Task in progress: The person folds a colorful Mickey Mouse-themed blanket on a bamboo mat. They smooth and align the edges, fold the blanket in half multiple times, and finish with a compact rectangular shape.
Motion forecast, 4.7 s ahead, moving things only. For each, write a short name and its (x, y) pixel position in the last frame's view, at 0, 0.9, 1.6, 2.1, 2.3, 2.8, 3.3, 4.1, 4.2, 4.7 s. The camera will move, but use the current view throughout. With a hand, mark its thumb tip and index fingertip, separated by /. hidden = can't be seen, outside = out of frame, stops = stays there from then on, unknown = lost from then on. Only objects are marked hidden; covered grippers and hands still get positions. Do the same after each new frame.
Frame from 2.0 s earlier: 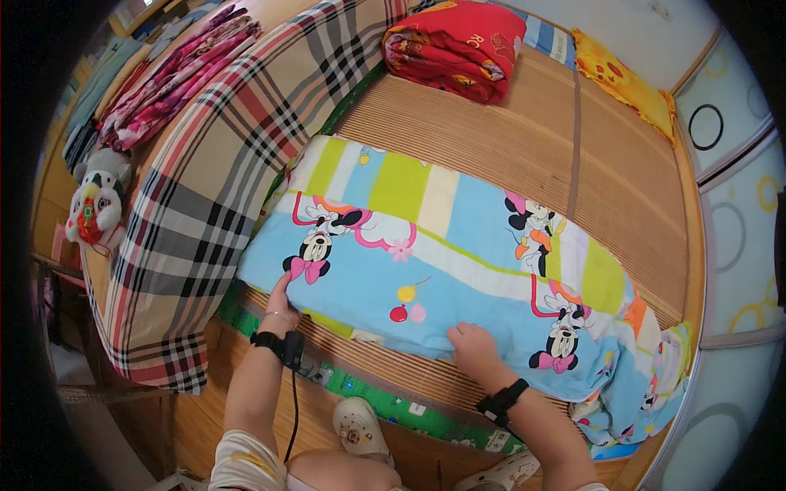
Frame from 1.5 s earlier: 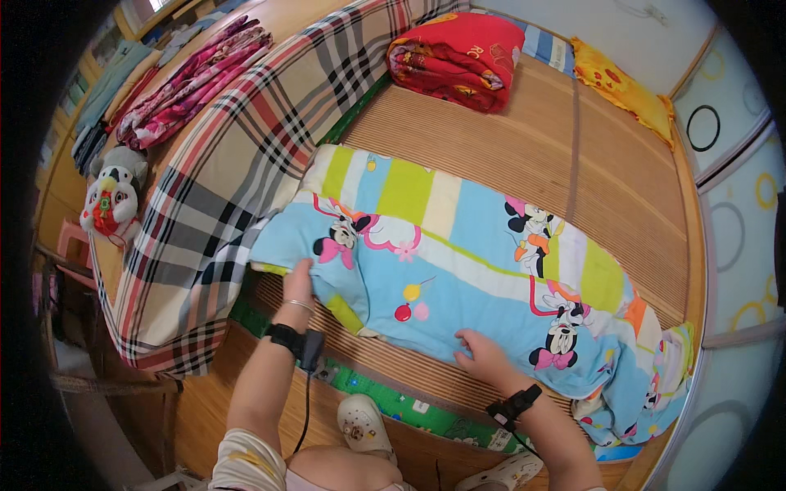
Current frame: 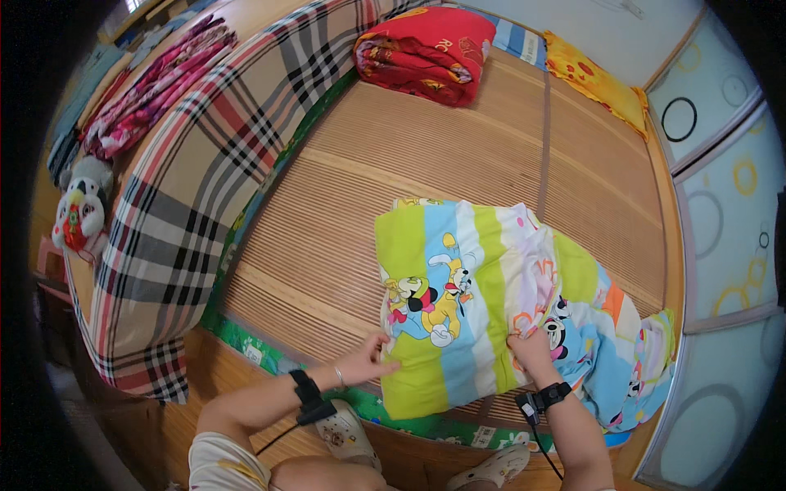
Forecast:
colorful Mickey Mouse blanket: (504, 307) (502, 304) (475, 298) (453, 297) (454, 294) (450, 279) (425, 284) (449, 302) (452, 303) (485, 313)
left hand: (394, 354)/(385, 337) (410, 188)/(404, 192) (334, 250)/(335, 238) (347, 325)/(341, 278) (361, 313)/(351, 262) (347, 275)/(340, 243) (356, 364)/(377, 344) (377, 388)/(384, 374) (390, 390)/(403, 376) (389, 349)/(403, 343)
right hand: (507, 339)/(513, 343) (499, 373)/(503, 368) (434, 354)/(436, 349) (405, 359)/(406, 336) (436, 353)/(439, 340) (438, 270)/(421, 282) (412, 230)/(415, 221) (422, 375)/(421, 376) (443, 377)/(443, 376) (551, 400)/(547, 382)

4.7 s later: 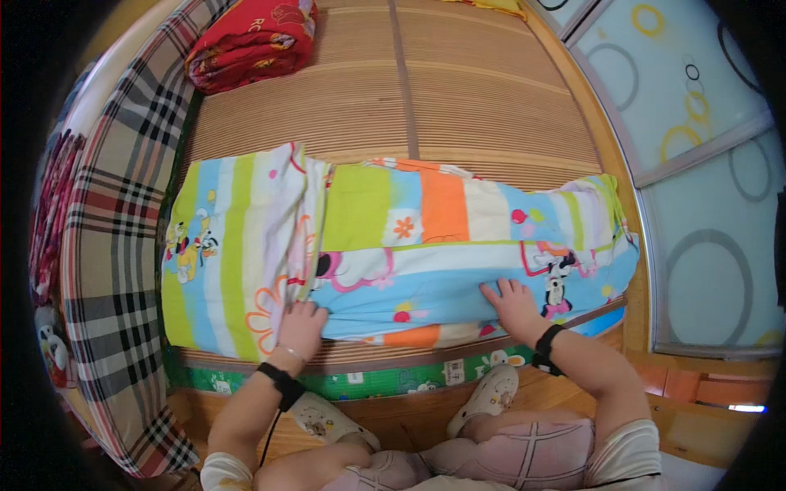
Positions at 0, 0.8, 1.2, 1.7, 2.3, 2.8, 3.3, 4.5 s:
colorful Mickey Mouse blanket: (387, 252) (454, 273) (471, 269) (480, 270) (466, 262) (478, 276) (476, 272) (493, 253)
left hand: (313, 327)/(323, 315) (418, 270)/(419, 240) (468, 261)/(460, 218) (464, 268)/(473, 251) (472, 304)/(483, 270) (492, 322)/(518, 307) (502, 317)/(525, 299) (503, 311)/(526, 288)
right hand: (501, 312)/(486, 295) (540, 234)/(536, 219) (569, 270)/(575, 258) (567, 266)/(570, 251) (577, 291)/(580, 283) (563, 302)/(571, 286) (577, 269)/(575, 253) (633, 222)/(642, 220)

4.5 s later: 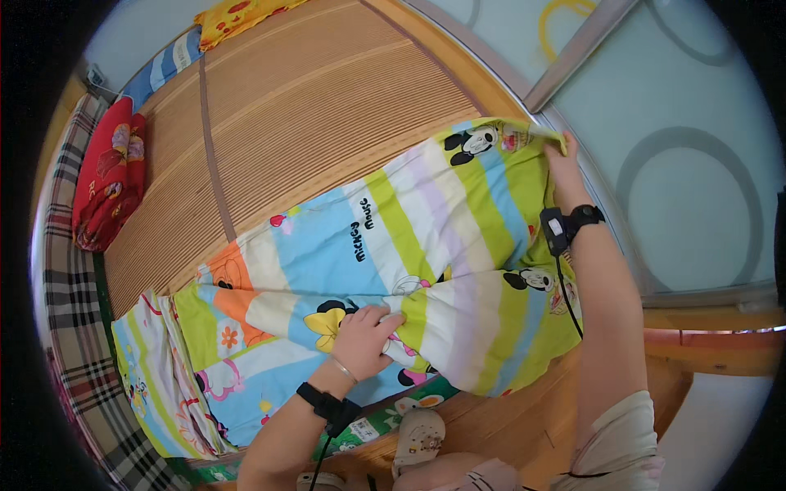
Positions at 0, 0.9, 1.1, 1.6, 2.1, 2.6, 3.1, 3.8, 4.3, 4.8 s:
colorful Mickey Mouse blanket: (350, 295) (358, 300) (344, 303) (337, 308) (324, 306) (350, 310) (366, 312) (344, 298) (351, 300) (339, 303)
left hand: (389, 352)/(401, 319) (378, 345)/(384, 311) (395, 344)/(401, 313) (387, 358)/(387, 313) (383, 350)/(383, 309) (341, 333)/(347, 306) (304, 250)/(296, 224) (356, 392)/(358, 358) (345, 364)/(338, 333) (347, 410)/(356, 394)
right hand: (540, 152)/(553, 141) (563, 274)/(570, 260) (532, 257)/(534, 239) (428, 272)/(421, 252) (442, 231)/(436, 211) (458, 405)/(472, 381) (623, 201)/(628, 175) (547, 261)/(559, 270) (587, 163)/(585, 151) (544, 279)/(542, 277)

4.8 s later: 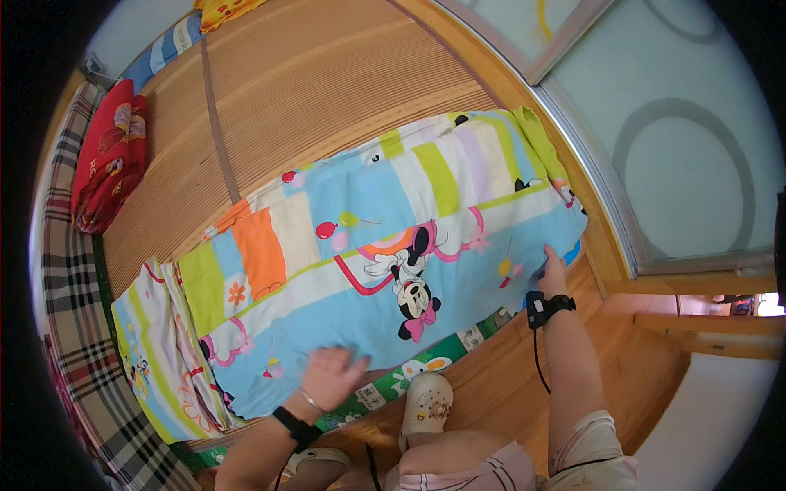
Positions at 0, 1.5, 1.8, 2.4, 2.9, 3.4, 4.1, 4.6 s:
colorful Mickey Mouse blanket: (344, 264) (348, 269) (335, 276) (320, 283) (309, 287) (311, 296) (313, 289) (310, 271)
left hand: (352, 374)/(361, 356) (390, 373)/(385, 355) (346, 385)/(346, 356) (340, 387)/(339, 370) (299, 366)/(299, 344) (307, 392)/(310, 375) (269, 286)/(262, 259) (246, 242)/(239, 225)
right hand: (549, 244)/(547, 243) (529, 269)/(533, 264) (451, 328)/(450, 315) (407, 350)/(405, 347) (403, 342)/(388, 334) (424, 350)/(409, 340) (408, 203)/(399, 186) (418, 183)/(407, 165)

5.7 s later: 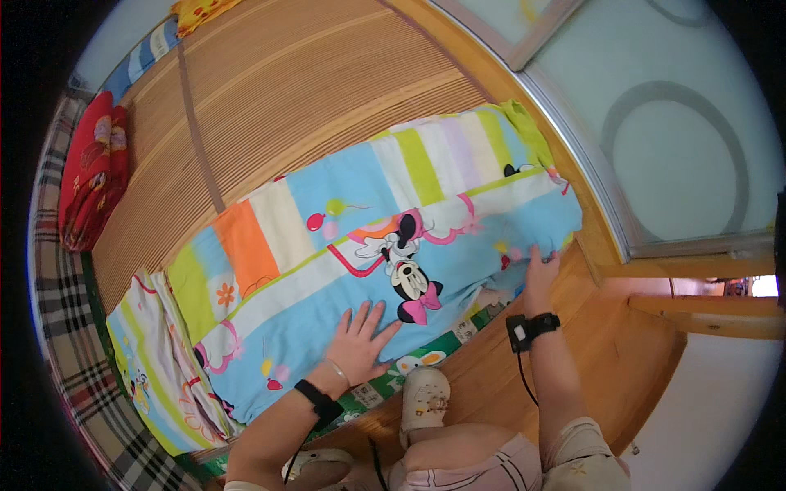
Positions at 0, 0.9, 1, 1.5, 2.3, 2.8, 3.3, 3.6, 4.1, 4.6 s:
colorful Mickey Mouse blanket: (338, 258) (350, 250) (349, 247) (349, 249) (296, 285) (250, 311) (225, 327) (200, 346) (182, 354) (203, 338)
left hand: (385, 364)/(395, 320) (369, 332)/(366, 318) (380, 348)/(382, 326) (369, 371)/(373, 333) (326, 384)/(327, 356) (200, 405)/(185, 385) (231, 422)/(205, 406) (212, 431)/(202, 419) (238, 436)/(222, 418) (172, 408)/(152, 405)
right hand: (531, 243)/(544, 243) (567, 224)/(567, 221) (559, 233)/(551, 232) (563, 213)/(565, 208) (378, 337)/(368, 331) (371, 327)/(363, 322) (219, 334)/(219, 312) (177, 321)/(189, 317) (159, 298)/(151, 277) (224, 358)/(234, 346)

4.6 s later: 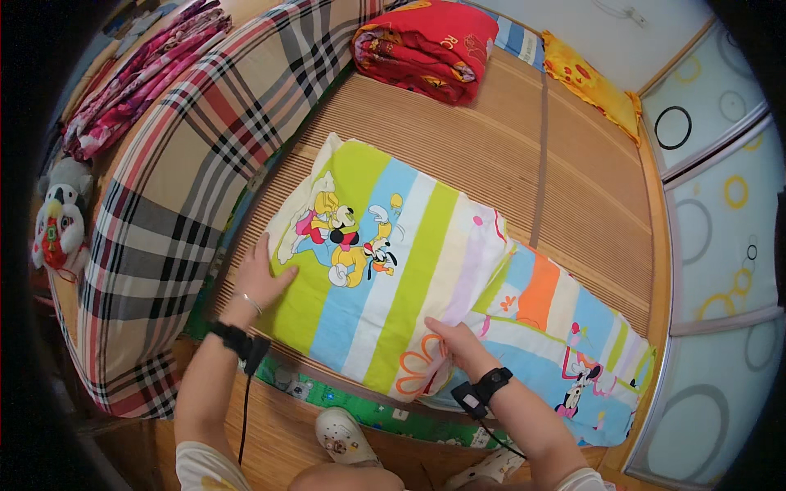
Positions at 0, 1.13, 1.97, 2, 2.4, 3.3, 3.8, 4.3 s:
colorful Mickey Mouse blanket: (442, 292) (448, 298) (448, 309) (447, 308) (443, 311) (471, 312) (514, 333) (538, 343)
left hand: (296, 273)/(268, 236) (344, 184)/(348, 166) (376, 290)/(381, 263) (355, 282)/(355, 253) (275, 280)/(255, 256) (377, 301)/(388, 274) (501, 408)/(515, 390) (514, 392)/(527, 381)
right hand: (431, 320)/(429, 316) (417, 369)/(420, 373) (412, 377)/(415, 376) (413, 377)/(417, 373) (396, 370)/(437, 341) (492, 382)/(492, 353) (588, 432)/(585, 435) (607, 420)/(604, 420)

